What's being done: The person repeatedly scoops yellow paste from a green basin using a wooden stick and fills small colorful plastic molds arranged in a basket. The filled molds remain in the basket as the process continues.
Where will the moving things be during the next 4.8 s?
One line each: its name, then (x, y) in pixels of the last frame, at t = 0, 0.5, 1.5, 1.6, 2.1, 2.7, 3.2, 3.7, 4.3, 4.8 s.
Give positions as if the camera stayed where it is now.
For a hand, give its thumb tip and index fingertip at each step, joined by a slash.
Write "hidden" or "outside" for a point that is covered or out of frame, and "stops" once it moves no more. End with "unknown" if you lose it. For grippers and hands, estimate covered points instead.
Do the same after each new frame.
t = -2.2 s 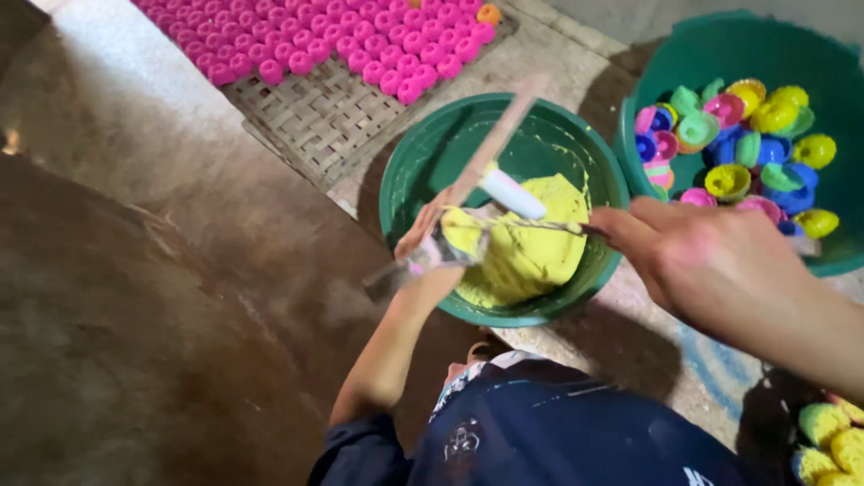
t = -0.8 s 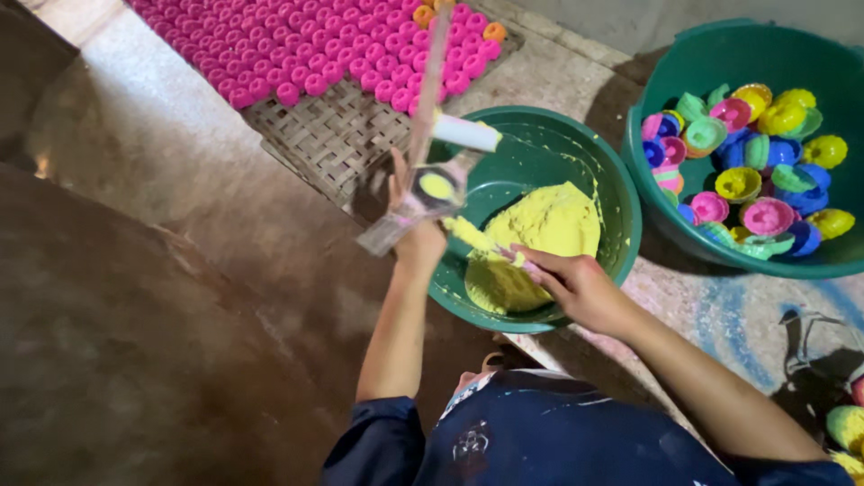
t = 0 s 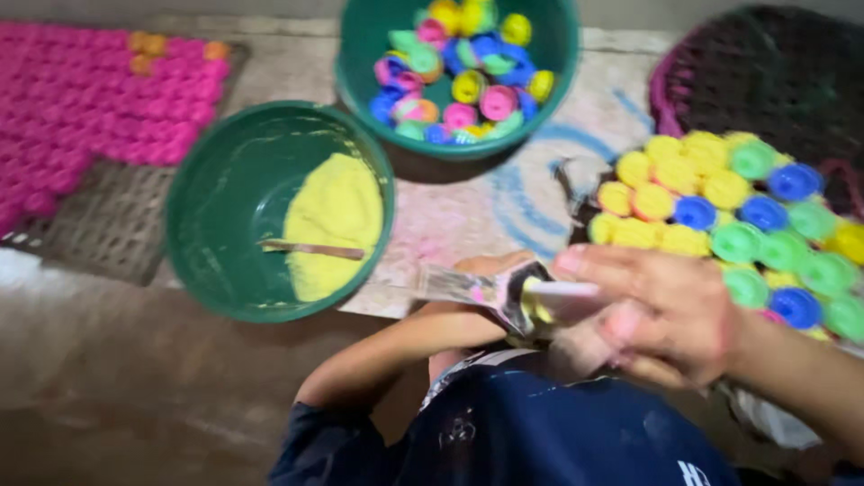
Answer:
wooden hand press with brass cylinder: (529, 297) (634, 302) outside outside (753, 226) (716, 197) (722, 194) (717, 191) (740, 199) (768, 200)
round basket of paste-covered molds: (722, 236) (722, 236) (695, 244) (695, 242) (714, 245) stops
left hand: (541, 329)/(541, 287) (624, 335)/(635, 291) (579, 195)/(594, 174) (590, 179)/(603, 155) (666, 103)/(712, 116) (636, 118)/(646, 123) (645, 110)/(657, 116) (647, 107)/(660, 115) (660, 197)/(675, 196) (719, 105)/(750, 97)
right hand: (619, 340)/(620, 311) (715, 387)/(622, 347) outside/(837, 320) (863, 366)/(819, 329) (811, 265)/(750, 304) (753, 220)/(753, 273) (756, 222)/(753, 264) (758, 213)/(753, 265) (786, 237)/(763, 271) (830, 235)/(769, 270)

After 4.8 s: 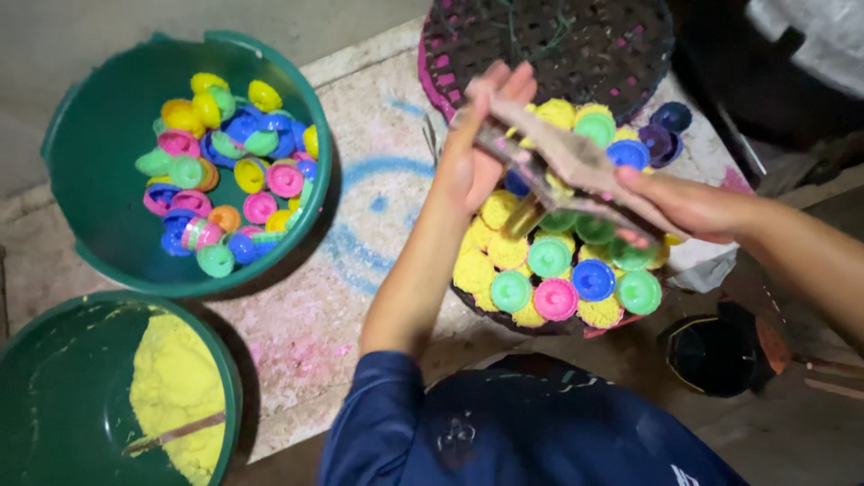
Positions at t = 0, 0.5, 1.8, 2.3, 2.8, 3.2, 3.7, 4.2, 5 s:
wooden hand press with brass cylinder: (567, 169) (551, 153) (548, 126) (594, 73) (465, 431) outside outside outside outside
wooden stick: (175, 433) (175, 433) (175, 433) (175, 433) (175, 433) (175, 433) (143, 461) outside outside
left hand: (476, 112)/(499, 87) (457, 89)/(469, 110) (482, 99)/(502, 112) (492, 191)/(506, 152) (541, 391)/(546, 384) outside outside outside outside
right hand: (629, 173)/(605, 219) (595, 149)/(601, 194) (599, 134)/(605, 165) (647, 96)/(641, 136) (541, 430)/(500, 372) outside outside outside/(140, 469) outside/(142, 482)

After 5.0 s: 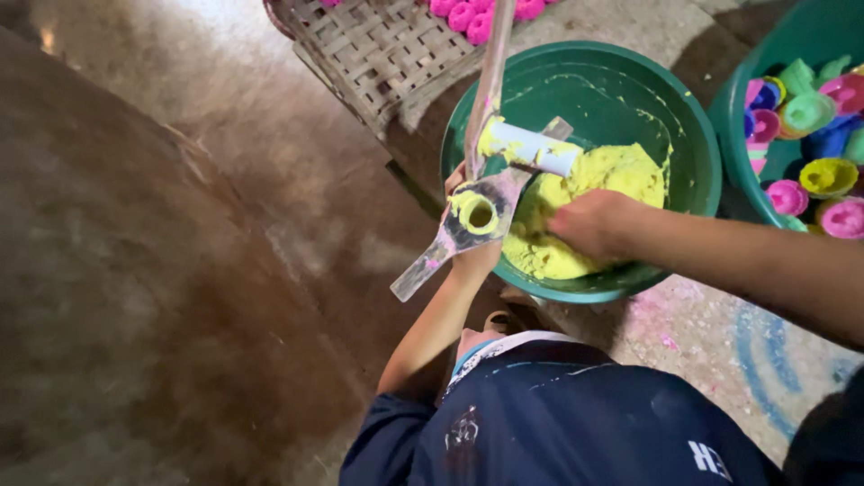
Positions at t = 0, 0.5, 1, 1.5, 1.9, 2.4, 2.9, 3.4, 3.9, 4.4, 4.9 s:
wooden hand press with brass cylinder: (481, 192) (578, 229) (577, 227) (589, 252) (593, 228) (560, 201) (558, 185) (544, 149) outside outside outside
wooden stick: (605, 229) (678, 254) (688, 276) (757, 304) (651, 263) (621, 217) (617, 245) (641, 283) stops
left hand: (510, 196)/(501, 178) (583, 260)/(589, 211) (591, 254)/(586, 220) (600, 271)/(610, 216) (603, 256)/(605, 190) (577, 216)/(554, 173) (576, 217)/(555, 181) (553, 208)/(551, 179) outside/(782, 439) outside outside
right hand: (573, 240)/(569, 238) (727, 273)/(698, 256) (755, 315)/(742, 287) (681, 306)/(672, 292) (697, 298)/(676, 268) (664, 284)/(649, 218) (634, 268)/(630, 228) (644, 294)/(644, 239) outside outside outside

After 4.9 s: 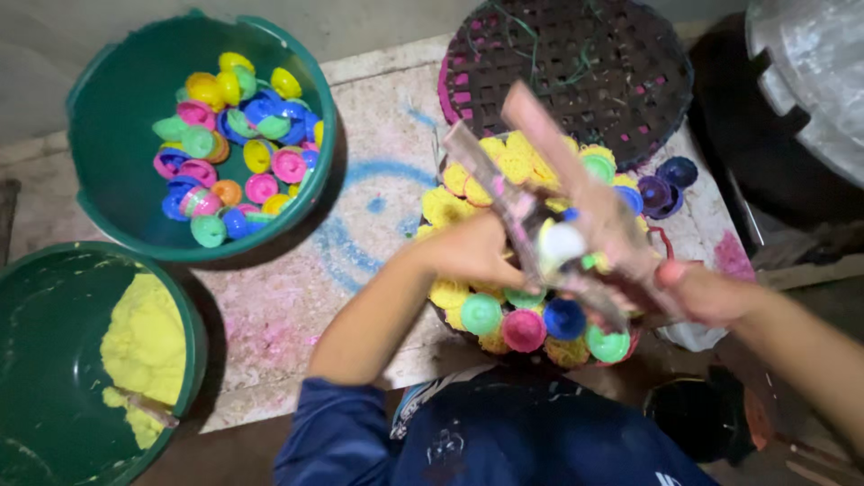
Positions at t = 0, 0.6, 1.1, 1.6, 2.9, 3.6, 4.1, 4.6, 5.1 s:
wooden hand press with brass cylinder: (567, 236) (558, 167) (575, 157) (613, 142) (491, 260) (501, 248) (504, 241) (561, 238) (615, 270)
left hand: (546, 291)/(565, 206) (459, 93)/(482, 88) (475, 90)/(521, 97) (494, 230)/(494, 190) (373, 179)/(402, 200) (391, 172)/(414, 192) (395, 163)/(426, 182) (449, 305)/(460, 267) (450, 304)/(451, 292)
right hand: (674, 265)/(581, 264) (609, 193)/(599, 241) (628, 182)/(605, 225) (662, 168)/(613, 192) (546, 275)/(555, 310) (555, 262)/(574, 303) (561, 258)/(567, 284) (609, 287)/(580, 292) (642, 337)/(607, 309)

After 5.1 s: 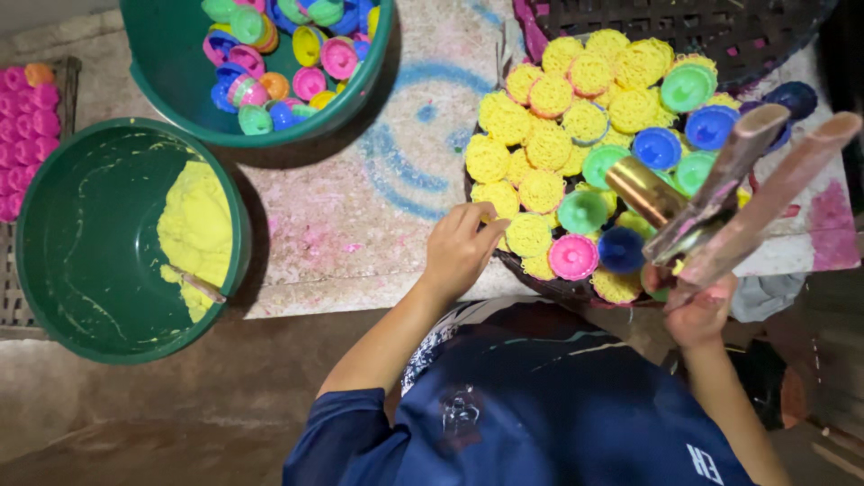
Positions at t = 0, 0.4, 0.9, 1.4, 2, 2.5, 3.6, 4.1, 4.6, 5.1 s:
wooden hand press with brass cylinder: (702, 223) (723, 230) (719, 231) (708, 225) (451, 386) (275, 475) (61, 379) outside (155, 322) (129, 338)
wooden stick: (196, 283) (196, 283) (196, 283) (196, 283) (196, 283) (196, 283) (176, 292) (223, 275) (168, 279) (203, 264)
left hand: (501, 235)/(505, 223) (504, 237)/(504, 228) (480, 260)/(496, 232) (480, 267)/(498, 233) (516, 414)/(526, 383) (274, 459)/(276, 430) (100, 363)/(78, 362) (32, 355)/outside (192, 330)/(146, 302) (164, 331)/(92, 301)
right hand: (719, 301)/(678, 264) (740, 302)/(700, 253) (729, 302)/(688, 260) (718, 295)/(679, 252) (518, 384)/(533, 315) outside/(295, 449) (209, 285)/(184, 294) (227, 269)/(232, 261) (138, 348)/(125, 340) (161, 327)/(147, 323)

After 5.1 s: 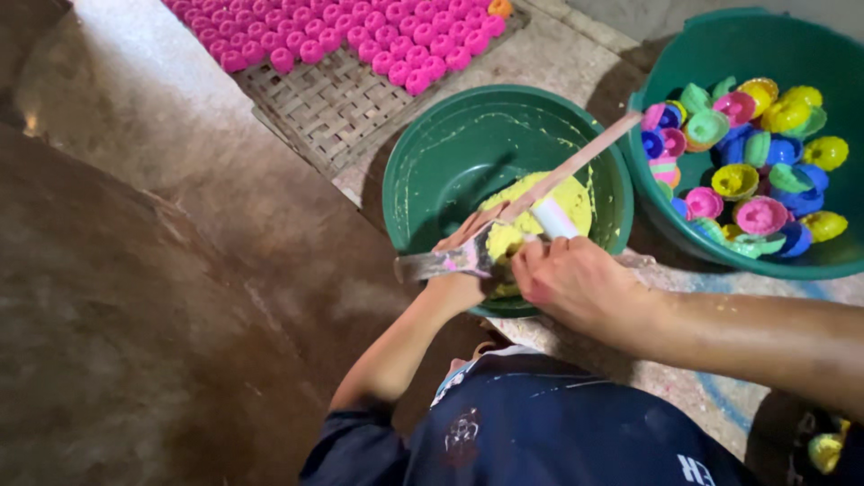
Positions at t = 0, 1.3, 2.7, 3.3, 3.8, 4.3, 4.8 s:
wooden hand press with brass cylinder: (493, 243) (443, 190) outside outside outside outside outside
wooden stick: (594, 257) (520, 222) (505, 218) stops
round basket of paste-covered molds: (823, 448) (823, 448) (823, 448) (823, 448) outside outside outside
left hand: (510, 262)/(513, 204) (468, 201)/(446, 171) outside outside (770, 426)/(775, 381) (853, 395)/outside outside
right hand: (554, 274)/(549, 262) (552, 265)/(537, 232) outside outside outside outside outside

